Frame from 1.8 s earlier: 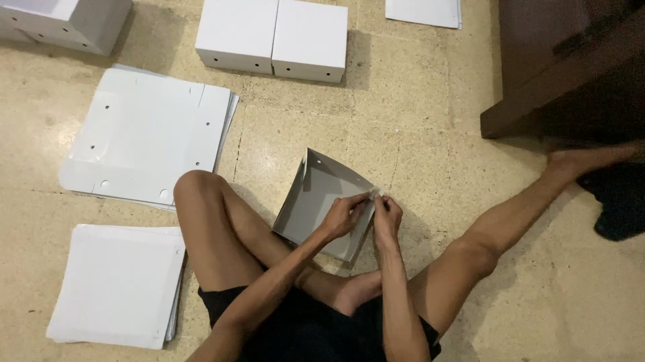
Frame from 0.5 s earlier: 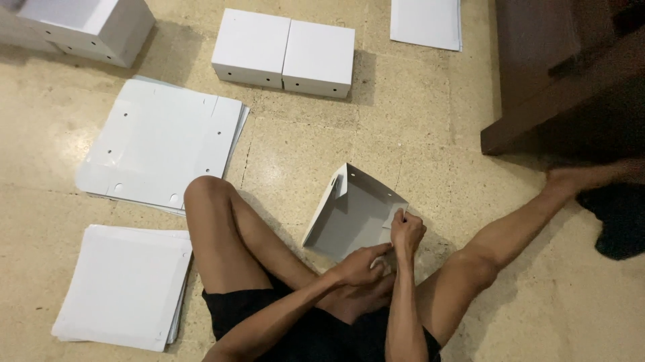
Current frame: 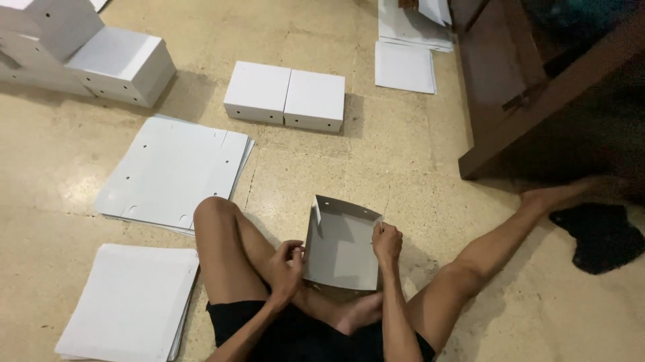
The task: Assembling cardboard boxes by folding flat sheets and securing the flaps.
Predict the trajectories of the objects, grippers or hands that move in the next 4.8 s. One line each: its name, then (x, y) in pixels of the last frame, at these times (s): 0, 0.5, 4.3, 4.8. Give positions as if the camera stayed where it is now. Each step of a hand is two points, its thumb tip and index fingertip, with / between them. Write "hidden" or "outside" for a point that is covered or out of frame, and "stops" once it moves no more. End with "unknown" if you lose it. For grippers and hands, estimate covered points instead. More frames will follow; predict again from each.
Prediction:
open white cardboard box with grey interior: (343, 244) (343, 235) (326, 229) (323, 228)
left hand: (299, 252)/(302, 245) (247, 257)/(249, 247) (182, 107)/(168, 85) unknown
right hand: (379, 225)/(379, 238) (373, 222)/(373, 218) (360, 206)/(358, 209) (359, 205)/(358, 214)

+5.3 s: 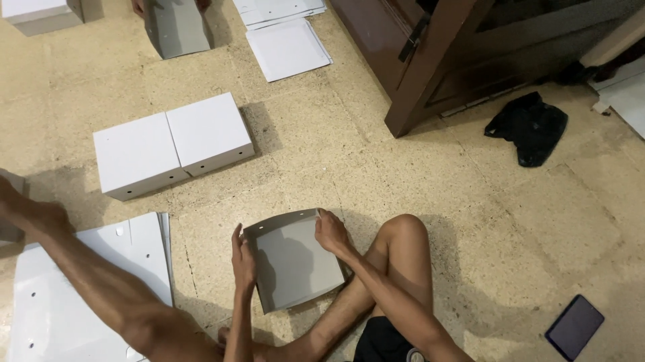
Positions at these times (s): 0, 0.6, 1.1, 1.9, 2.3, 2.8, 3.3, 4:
right hand: (318, 219)/(319, 212) (324, 226)/(324, 236) (321, 223)/(323, 234) stops

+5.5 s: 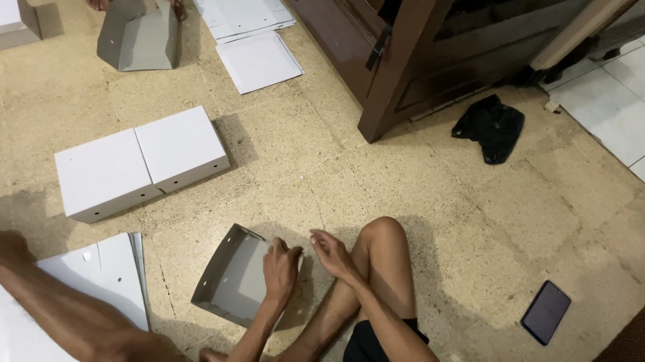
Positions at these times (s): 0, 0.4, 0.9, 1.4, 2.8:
open white cardboard box with grey interior: (240, 277) (244, 281) (246, 275) (247, 262) (251, 262)
left hand: (300, 252)/(301, 254) (302, 270)/(302, 258) (304, 276)/(294, 267) (302, 284)/(293, 272) (296, 281)/(296, 276)
right hand: (313, 241)/(311, 233) (302, 257)/(298, 260) (299, 264)/(294, 269) (297, 266)/(295, 268) (304, 266)/(303, 274)

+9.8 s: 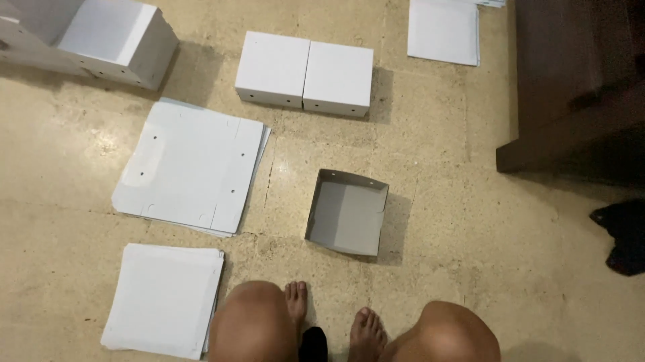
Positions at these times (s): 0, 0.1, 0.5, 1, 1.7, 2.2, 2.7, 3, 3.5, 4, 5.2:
open white cardboard box with grey interior: (348, 212) (348, 212) (349, 202) (345, 208) (346, 217) (342, 219) (340, 223) (343, 220) (345, 214) (349, 180) (342, 172)
left hand: (303, 307)/(300, 291) (299, 303)/(296, 285) (305, 217)/(289, 223) (303, 234)/(298, 245) (301, 239)/(297, 249) (310, 187)/(310, 188) (314, 186)/(307, 186) (287, 212)/(269, 198) (317, 252)/(305, 220) (316, 214)/(310, 195) (151, 350)/(124, 358)

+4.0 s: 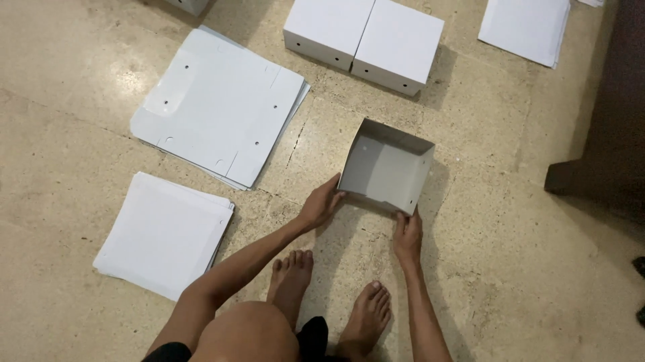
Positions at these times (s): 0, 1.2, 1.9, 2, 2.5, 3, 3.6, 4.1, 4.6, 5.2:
open white cardboard box with grey interior: (387, 167) (405, 142) stops
small white cardboard sheet with grey back: (163, 234) (163, 234) (164, 233) (165, 234) (167, 235) (168, 238) (168, 239) (139, 238) (234, 212) (367, 234)
left hand: (346, 194)/(343, 173) (156, 286)/(130, 286) (184, 283)/(175, 285) (185, 283)/(175, 286) (186, 287)/(176, 288) (184, 290)/(178, 291) (166, 283)/(174, 287) (123, 291)/(131, 282) (157, 259)/(160, 252) (315, 186)/(324, 173)
right hand: (401, 213)/(411, 201) (296, 226)/(305, 216) (215, 229)/(221, 202) (216, 229)/(221, 202) (221, 229)/(225, 208) (220, 232)/(224, 208) (224, 230)/(228, 204) (203, 238)/(210, 207) (288, 230)/(288, 221) (407, 253)/(438, 226)

